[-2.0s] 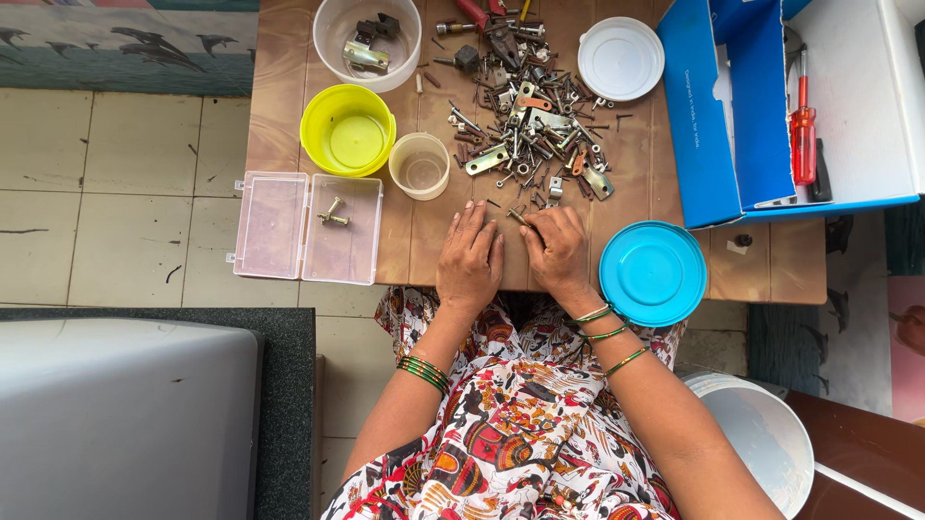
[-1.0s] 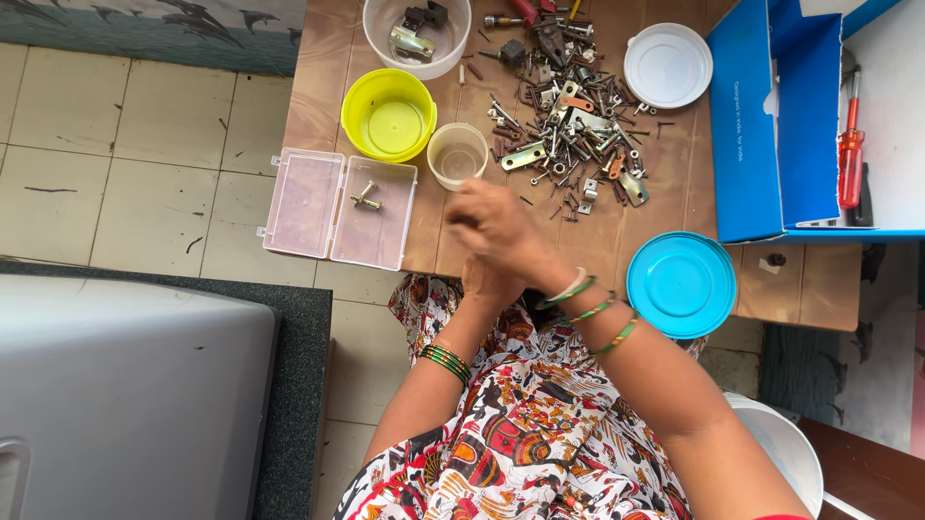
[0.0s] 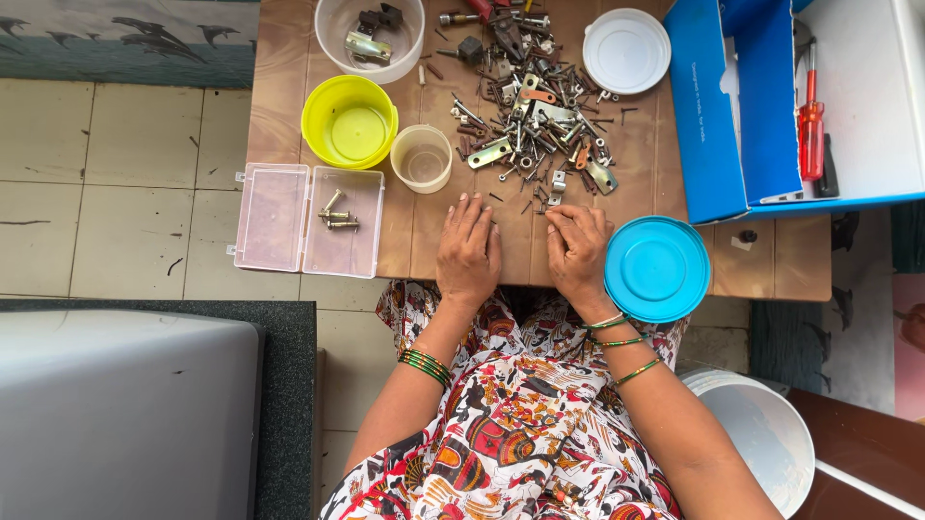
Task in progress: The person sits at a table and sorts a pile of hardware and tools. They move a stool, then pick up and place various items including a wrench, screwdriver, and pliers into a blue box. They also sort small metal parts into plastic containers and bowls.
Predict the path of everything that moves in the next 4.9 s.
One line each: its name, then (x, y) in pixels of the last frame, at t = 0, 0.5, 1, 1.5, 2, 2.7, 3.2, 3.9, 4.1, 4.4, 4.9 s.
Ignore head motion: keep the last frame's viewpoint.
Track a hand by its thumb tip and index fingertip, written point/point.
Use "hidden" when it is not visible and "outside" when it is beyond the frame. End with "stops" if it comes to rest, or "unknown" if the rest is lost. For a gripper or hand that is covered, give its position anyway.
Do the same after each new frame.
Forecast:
thin dark nail: (496, 196) (496, 196) (496, 196) (496, 196) (497, 199) (490, 217) (490, 217) (490, 217) (490, 217) (490, 217) hidden
thin dark nail: (526, 207) (526, 207) (526, 207) (526, 207) (501, 223) (492, 225) stops
left hand: (494, 229)/(489, 208) (476, 227)/(473, 206) (492, 233)/(476, 202) (494, 233)/(478, 201) (492, 234)/(469, 190) (492, 233)/(478, 195) (493, 234)/(480, 200) (491, 234)/(481, 207) stops
right hand: (550, 227)/(546, 215) (545, 216)/(549, 215) (534, 218)/(528, 205) (531, 236)/(518, 222) (509, 231)/(500, 205) (552, 231)/(544, 214) (548, 236)/(538, 217) (535, 242)/(525, 226) (526, 247)/(515, 228) (522, 246)/(518, 220) (530, 239)/(528, 212)

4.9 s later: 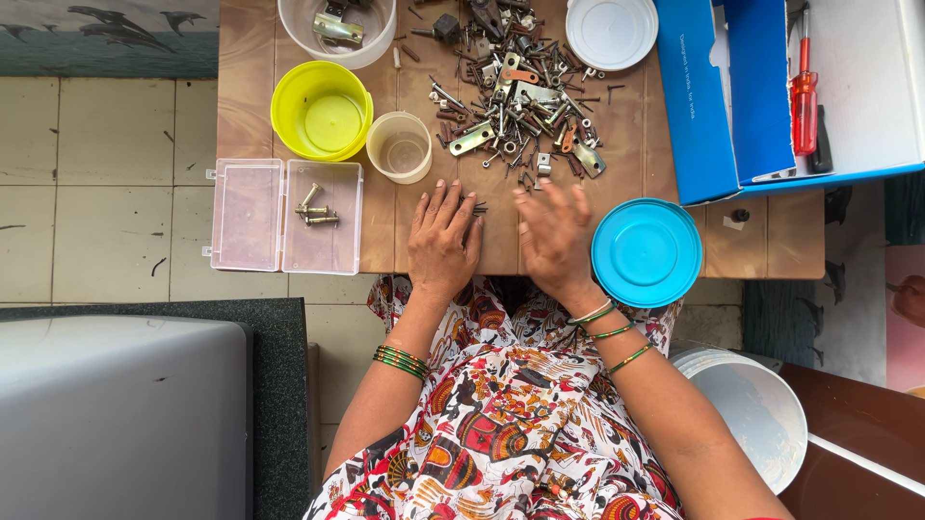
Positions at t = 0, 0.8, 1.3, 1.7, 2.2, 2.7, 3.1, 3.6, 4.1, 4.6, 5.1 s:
small dark screw: hidden (525, 194) (512, 201) (507, 202) (490, 204) (493, 202) hidden hidden hidden hidden hidden
left hand: (477, 220)/(471, 194) (477, 219)/(474, 195) (477, 219)/(472, 195) (477, 218)/(471, 196) (477, 218)/(470, 195) (489, 228)/(490, 186) (498, 237)/(490, 199) (493, 233)/(484, 197) (490, 227)/(480, 199) stops
right hand: (520, 224)/(515, 195) (529, 221)/(522, 209) (521, 228)/(514, 215) (518, 230)/(510, 216) (510, 235)/(502, 215) (509, 228)/(512, 193) (525, 217)/(522, 194) (520, 219)/(519, 196) (524, 218)/(526, 206) (520, 219)/(522, 216) (486, 207)/(489, 201)

